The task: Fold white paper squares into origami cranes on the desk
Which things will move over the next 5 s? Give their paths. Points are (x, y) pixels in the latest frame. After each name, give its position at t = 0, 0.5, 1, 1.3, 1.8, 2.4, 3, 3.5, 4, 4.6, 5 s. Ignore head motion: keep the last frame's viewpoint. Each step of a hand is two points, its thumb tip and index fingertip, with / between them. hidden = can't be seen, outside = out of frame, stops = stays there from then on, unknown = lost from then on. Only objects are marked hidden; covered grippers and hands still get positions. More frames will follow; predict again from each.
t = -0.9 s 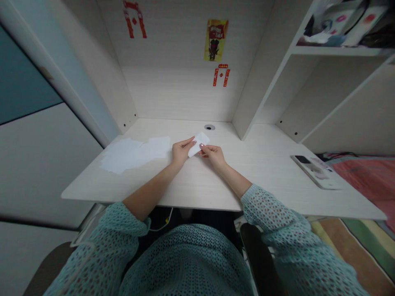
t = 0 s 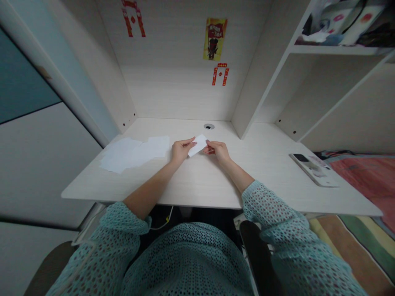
white origami paper square: (197, 146) (198, 145) (198, 142) (199, 146) (194, 149) (191, 145) (190, 145) (189, 143) (189, 143) (200, 142) (201, 142)
left hand: (197, 143)/(195, 138) (197, 144)/(195, 138) (198, 143)/(195, 138) (202, 147)/(200, 146) (197, 140)/(194, 144) (191, 137)/(190, 143) (190, 137)/(189, 141) (188, 135)/(187, 139) (191, 137)/(190, 139) (199, 143)/(197, 138) (199, 145)/(198, 142)
right hand: (207, 141)/(205, 148) (208, 141)/(208, 144) (202, 144)/(201, 148) (204, 143)/(203, 146) (200, 144)/(201, 152) (199, 146)/(201, 152) (200, 147)/(203, 153) (203, 146)/(201, 149) (192, 153)/(194, 140) (203, 145)/(199, 142) (208, 141)/(206, 142)

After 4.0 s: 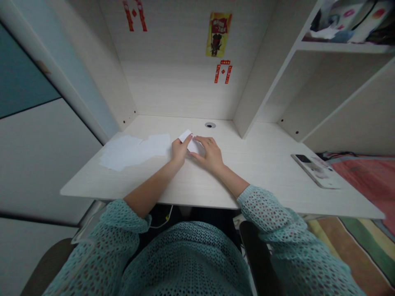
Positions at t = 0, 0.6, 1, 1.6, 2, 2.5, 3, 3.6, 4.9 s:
white origami paper square: (189, 141) (200, 141) (202, 141) (199, 139) (198, 137) (199, 144) (198, 145) (198, 145) (201, 143)
left hand: (191, 135)/(191, 138) (199, 142)/(198, 137) (199, 144)/(199, 141) (191, 142)/(193, 138) (190, 142)/(194, 138) (199, 142)/(197, 134) (199, 143)/(198, 139) (198, 142)/(198, 139) (199, 140)/(198, 137)
right hand: (192, 152)/(194, 139) (204, 144)/(200, 141) (209, 140)/(207, 141) (212, 142)/(207, 137) (207, 143)/(207, 144) (207, 142)/(213, 138) (209, 141)/(208, 136) (209, 141)/(209, 137) (200, 144)/(201, 150)

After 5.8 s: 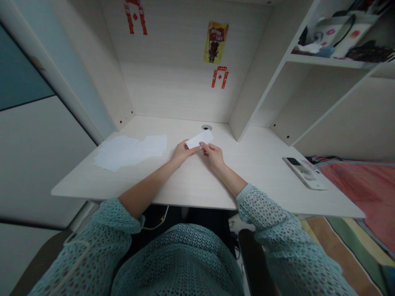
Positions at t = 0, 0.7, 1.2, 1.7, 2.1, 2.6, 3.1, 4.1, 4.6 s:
white origami paper square: (200, 140) (197, 140) (197, 138) (188, 134) (190, 136) (197, 140) (198, 140) (200, 139) (191, 143)
left hand: (201, 147)/(196, 142) (198, 147)/(195, 146) (196, 144)/(194, 142) (189, 139)/(187, 139) (191, 141)/(189, 140) (192, 141)/(191, 141) (188, 139)/(188, 140) (195, 142)/(191, 150) (190, 138)/(193, 145)
right hand: (202, 143)/(203, 150) (208, 140)/(208, 146) (204, 143)/(204, 149) (206, 144)/(205, 138) (200, 148)/(200, 140) (200, 147)/(201, 148) (200, 146)/(201, 148) (206, 142)/(203, 144) (192, 157)/(195, 143)

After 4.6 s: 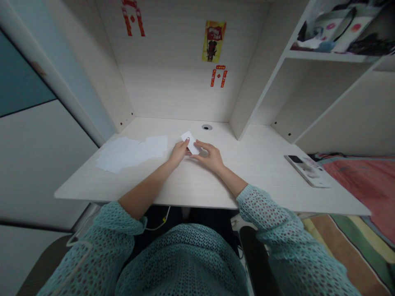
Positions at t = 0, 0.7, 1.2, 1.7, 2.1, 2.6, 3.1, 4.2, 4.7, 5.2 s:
white origami paper square: (191, 143) (194, 141) (193, 139) (199, 142) (198, 143) (194, 143) (199, 134) (198, 136) (194, 142) (196, 142)
left hand: (190, 138)/(193, 145) (199, 145)/(200, 146) (198, 145)/(199, 145) (195, 145)/(197, 145) (192, 144)/(193, 145) (187, 139)/(189, 143) (193, 143)/(181, 126) (194, 148)/(195, 142) (189, 141)/(185, 130) (186, 142)/(193, 141)
right hand: (193, 157)/(195, 143) (199, 149)/(195, 144) (199, 148)/(197, 145) (207, 141)/(205, 141) (207, 142)/(206, 144) (207, 147)/(201, 144) (204, 148)/(203, 137) (203, 148)/(202, 138) (204, 148)/(203, 137) (212, 141)/(207, 138)

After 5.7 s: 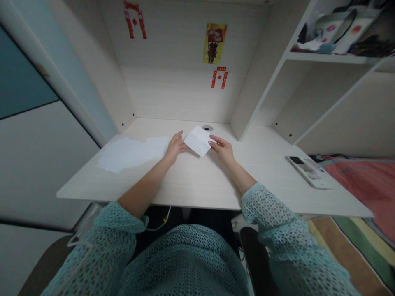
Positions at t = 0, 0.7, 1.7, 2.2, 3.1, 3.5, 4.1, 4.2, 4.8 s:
white origami paper square: (199, 141) (197, 142) (196, 146) (196, 146) (198, 148) (198, 149) stops
left hand: (183, 136)/(185, 132) (193, 143)/(195, 141) (194, 145)/(196, 140) (195, 147)/(185, 128) (194, 144)/(193, 137) (194, 144)/(194, 139) (193, 143)/(194, 140) (193, 143)/(195, 140) (195, 145)/(197, 142)
right hand: (210, 143)/(210, 137) (208, 144)/(207, 139) (206, 145)/(205, 141) (205, 146)/(204, 142) (201, 153)/(200, 139) (200, 153)/(200, 140) (200, 152)/(200, 139) (200, 151)/(201, 138) (201, 148)/(200, 142)

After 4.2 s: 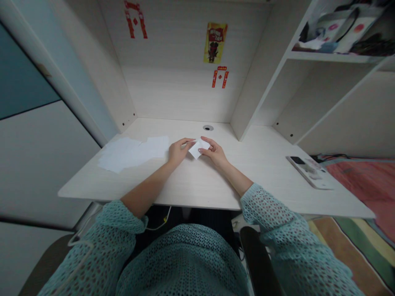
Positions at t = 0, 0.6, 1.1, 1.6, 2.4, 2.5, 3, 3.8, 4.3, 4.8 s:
left hand: (194, 142)/(196, 140) (195, 145)/(198, 142) (201, 150)/(200, 142) (198, 145)/(197, 139) (195, 142)/(196, 140) (194, 141)/(196, 140) (197, 144)/(196, 144) (196, 145)/(195, 146) (198, 147)/(196, 147) (201, 147)/(199, 149)
right hand: (201, 150)/(202, 138) (202, 148)/(201, 142) (201, 148)/(202, 140) (200, 148)/(199, 140) (200, 148)/(200, 147) (200, 149)/(201, 145) (202, 147)/(201, 146) (201, 148)/(200, 148) (201, 148)/(201, 150) (201, 147)/(202, 151)

